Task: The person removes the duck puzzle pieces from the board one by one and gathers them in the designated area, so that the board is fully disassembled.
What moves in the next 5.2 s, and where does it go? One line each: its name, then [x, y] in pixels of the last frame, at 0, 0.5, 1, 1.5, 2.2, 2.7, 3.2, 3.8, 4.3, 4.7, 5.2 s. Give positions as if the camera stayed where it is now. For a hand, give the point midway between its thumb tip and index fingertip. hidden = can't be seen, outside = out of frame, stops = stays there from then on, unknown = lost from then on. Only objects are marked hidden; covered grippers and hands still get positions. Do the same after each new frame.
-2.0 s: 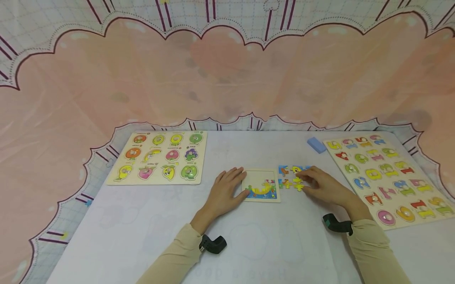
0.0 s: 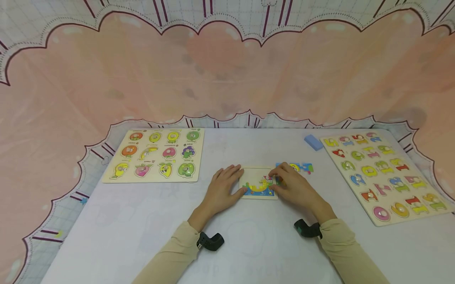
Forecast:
pink and yellow jigsaw piece: [268, 181] [270, 182] [271, 180] [288, 175] [298, 177] [302, 176] [307, 179] stops
right hand: [265, 182] [266, 181] [271, 177] [281, 174] [291, 173] [296, 174] [301, 176] [305, 177] stops

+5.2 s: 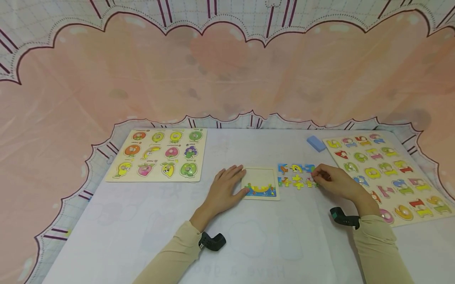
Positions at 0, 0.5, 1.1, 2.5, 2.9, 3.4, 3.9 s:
blue and green corner jigsaw piece: [251, 191] [251, 191] [251, 191] [249, 189] [249, 189] [252, 189] [262, 188]
right hand: [308, 178] [299, 178] [280, 182] [251, 189] [248, 189] [251, 187] [260, 185]

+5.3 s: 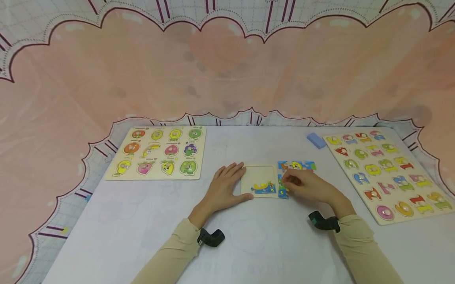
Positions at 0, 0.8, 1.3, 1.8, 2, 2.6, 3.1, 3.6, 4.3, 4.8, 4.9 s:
yellow and blue edge jigsaw piece: [260, 189] [260, 189] [260, 189] [259, 189] [259, 189] [259, 189] [259, 189] [259, 189] [265, 191] [275, 191] [277, 192]
right hand: [278, 185] [280, 187] [279, 187] [259, 188] [256, 191] [255, 189] [255, 189] [254, 188] [261, 189] [269, 189] [271, 188]

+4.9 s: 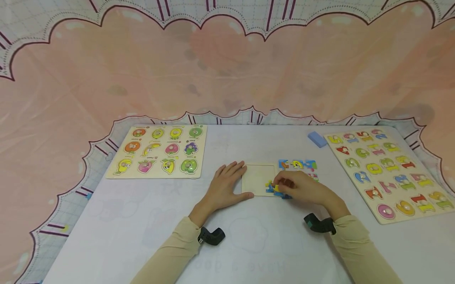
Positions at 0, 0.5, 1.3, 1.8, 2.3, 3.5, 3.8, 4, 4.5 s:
yellow and blue edge jigsaw piece: [278, 191] [289, 190] [300, 193] stops
right hand: [271, 187] [281, 187] [292, 190] [291, 189] [287, 187] [265, 187] [265, 184] [264, 184] [268, 182]

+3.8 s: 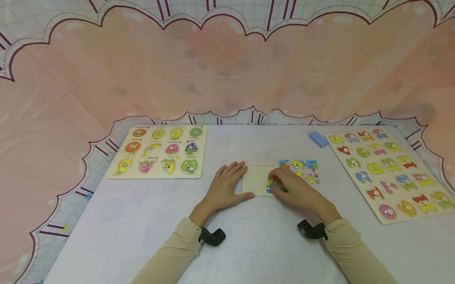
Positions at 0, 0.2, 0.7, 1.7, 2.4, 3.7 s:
blue and yellow corner jigsaw piece: [270, 187] [270, 187] [275, 185] [290, 184] [304, 188] hidden
right hand: [265, 185] [265, 184] [269, 182] [284, 183] [296, 184] unknown

